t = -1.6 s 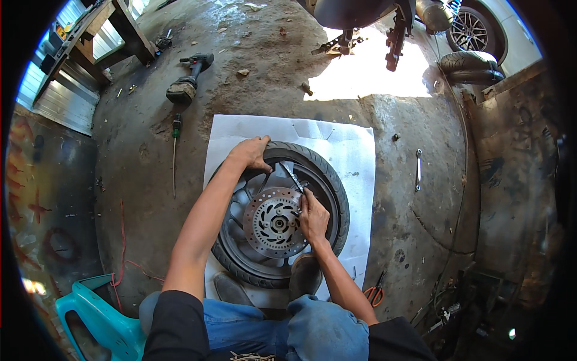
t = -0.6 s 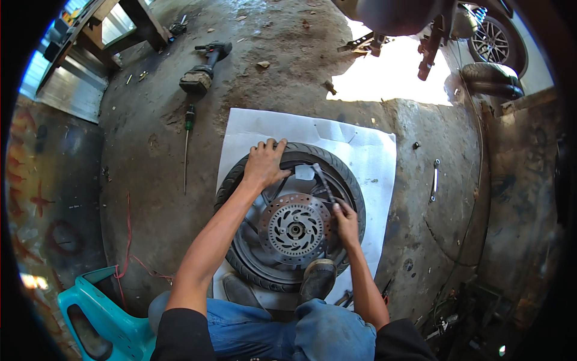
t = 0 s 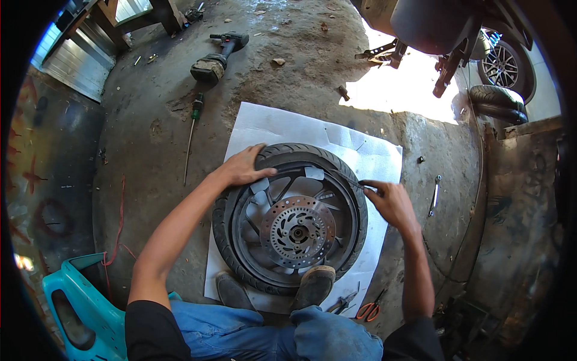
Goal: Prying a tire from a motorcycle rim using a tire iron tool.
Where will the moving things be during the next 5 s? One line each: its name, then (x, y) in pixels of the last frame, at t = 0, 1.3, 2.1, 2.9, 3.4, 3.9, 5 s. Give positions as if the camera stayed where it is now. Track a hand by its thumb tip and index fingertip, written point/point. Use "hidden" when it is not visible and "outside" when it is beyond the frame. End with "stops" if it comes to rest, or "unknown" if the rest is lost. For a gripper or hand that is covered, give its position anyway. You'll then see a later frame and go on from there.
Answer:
metal tire iron: (353, 181) (330, 155) (334, 159) (339, 176) (323, 190) (328, 192) (377, 225)
left hand: (275, 170)/(262, 144) (297, 182)/(295, 149) (300, 180)/(296, 146) (303, 174)/(298, 143) (300, 171)/(297, 137) (295, 172)/(292, 138) (255, 145)/(249, 150)
right hand: (368, 191)/(367, 185) (338, 146)/(342, 148) (332, 156)/(336, 153) (328, 181)/(332, 187) (323, 199)/(324, 211) (341, 196)/(338, 212) (288, 199)/(294, 192)

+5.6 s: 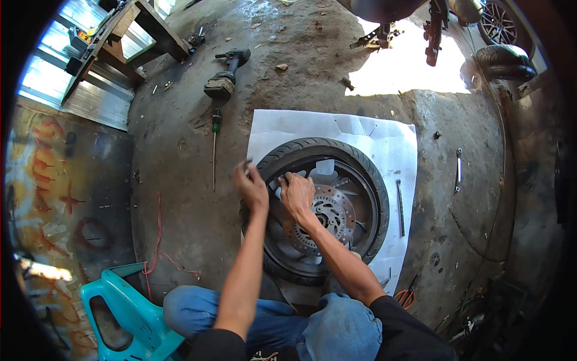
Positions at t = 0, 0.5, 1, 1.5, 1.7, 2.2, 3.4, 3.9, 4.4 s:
dark-handled pliers: (377, 288) (377, 288) (377, 288) (377, 288) (377, 288) (371, 291) (294, 175) (292, 185) (290, 193)
left hand: (249, 166)/(245, 164) (269, 186)/(276, 186) (276, 185)/(281, 184) (276, 186)/(280, 187) (270, 176)/(279, 178) (266, 174)/(275, 176) (277, 182)/(285, 190) (276, 182)/(281, 187) (276, 180)/(279, 186)
right hand: (279, 179)/(284, 182) (282, 176)/(289, 178) (285, 176)/(289, 176) (287, 186)/(289, 186) (319, 215)/(322, 200) (363, 296)/(379, 297) (313, 176)/(309, 170) (300, 187)/(311, 185) (300, 198)/(310, 197)

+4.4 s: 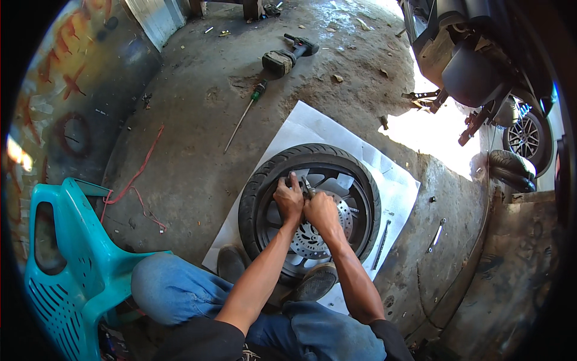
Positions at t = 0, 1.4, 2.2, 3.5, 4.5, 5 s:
metal tire iron: (381, 245) (381, 245) (381, 245) (389, 205) (386, 201) (385, 197)
dark-handled pliers: (308, 190) (305, 192) (372, 275) (356, 289) stops
gray plastic rim protector: (299, 176) (299, 176) (347, 180) (368, 188) stops
left hand: (294, 173)/(291, 180) (288, 174)/(285, 181) (353, 191)/(345, 198) (376, 188)/(365, 200) (373, 191)/(364, 208) (374, 196)/(367, 212)
right hand: (307, 199)/(314, 202) (304, 203)/(307, 205) (364, 273)/(367, 277) (398, 209)/(397, 209) (396, 195)/(393, 199) (395, 189)/(392, 194)

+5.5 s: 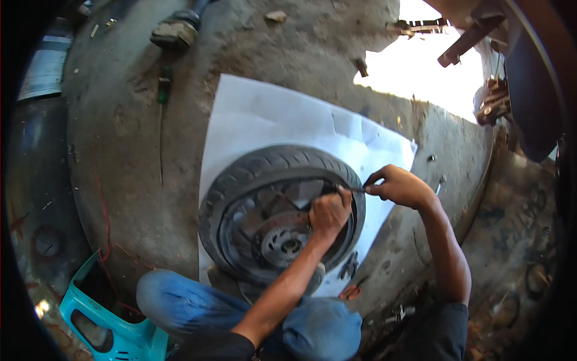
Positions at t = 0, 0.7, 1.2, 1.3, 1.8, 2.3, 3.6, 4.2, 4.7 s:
metal tire iron: (361, 190) (356, 203) (346, 213) (351, 216) (340, 210) (348, 227) (380, 208) (387, 221) (379, 204)
gray plastic rim protector: (337, 188) (334, 190) (329, 192) (336, 201) stops
gray plastic rim protector: (310, 189) (310, 189) (306, 185) (305, 184) (301, 181) (292, 177) (342, 196) (350, 213) hidden
left hand: (345, 188)/(340, 208) (342, 185)/(340, 204) (340, 200)/(330, 202) (333, 205)/(326, 203) (309, 184)/(294, 177) (306, 183)/(294, 177) (354, 202)/(330, 203) (351, 208)/(339, 206) (363, 196)/(340, 199)
right hand: (370, 189)/(370, 187) (358, 195)/(368, 208) (348, 202)/(352, 222) (350, 205)/(352, 225) (334, 205)/(328, 215) (335, 234)/(341, 230) (385, 206)/(382, 211) (393, 220)/(391, 223) (385, 202)/(382, 206)

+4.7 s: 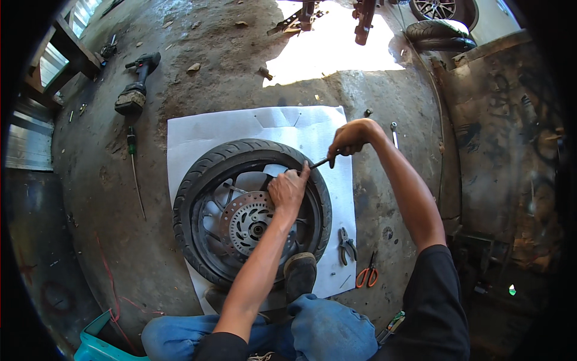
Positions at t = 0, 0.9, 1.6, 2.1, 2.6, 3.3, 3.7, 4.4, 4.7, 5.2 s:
metal tire iron: (324, 162) (325, 166) (319, 180) (299, 200) (361, 223) (343, 208) (343, 196) (344, 199) (344, 203) (310, 225)
gray plastic rim protector: (275, 170) (275, 170) (275, 170) (293, 182) (312, 194) (315, 198) (317, 198) (318, 198) (319, 198) (313, 199)
left hand: (309, 164)/(296, 181) (314, 182)/(294, 198) (278, 170)/(273, 181) (277, 174)/(265, 176) (310, 194)/(304, 183) (325, 200)/(314, 198) (329, 204)/(298, 207) (330, 207)/(310, 211) (327, 202)/(313, 208) (314, 200)/(304, 202)
right hand: (331, 160)/(333, 167) (328, 163)/(331, 171) (323, 178)/(328, 187) (296, 208)/(293, 219) (354, 236)/(356, 233) (354, 212)/(348, 209) (357, 198)/(352, 200) (354, 195)/(351, 200) (350, 201)/(345, 208) (298, 228)/(300, 231)

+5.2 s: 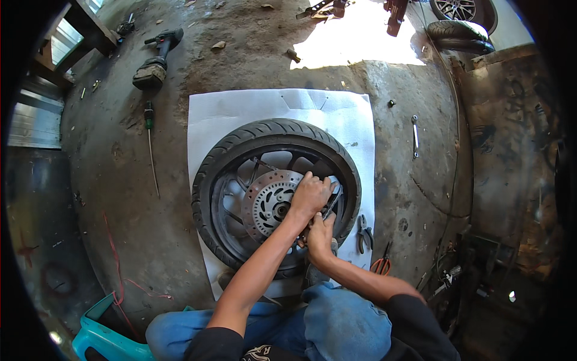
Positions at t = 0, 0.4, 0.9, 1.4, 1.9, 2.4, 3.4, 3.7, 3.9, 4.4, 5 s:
metal tire iron: (329, 209) (359, 227) (361, 230) (361, 211) (383, 217) (364, 246) (371, 222) (383, 249) (365, 230) (358, 207) (373, 188)
gray plastic rim protector: (321, 167) (320, 169) (320, 170) (334, 180) (362, 229) (350, 259) stops
motorcycle wheel with tire and brake disc: (279, 203) (279, 203) (279, 203) (279, 203) (279, 203) (279, 203) (279, 203) (279, 203) (275, 203) (274, 197) (267, 191)
left hand: (334, 185)/(324, 187) (319, 173)/(310, 164) (321, 174)/(309, 166) (335, 193)/(326, 188) (296, 175)/(296, 168) (254, 173)/(252, 171) (290, 242)/(286, 235) (256, 199)/(248, 185) (255, 187)/(244, 177) (260, 169)/(253, 170) (235, 170)/(227, 176)
right hand: (317, 212)/(319, 215) (354, 232)/(352, 233) (353, 236)/(351, 238) (354, 225)/(353, 221) (369, 226)/(369, 222) (359, 255)/(365, 251) (372, 216)/(358, 221) (384, 233)/(385, 234) (360, 230)/(361, 226) (351, 209)/(350, 202) (371, 203)/(369, 195)

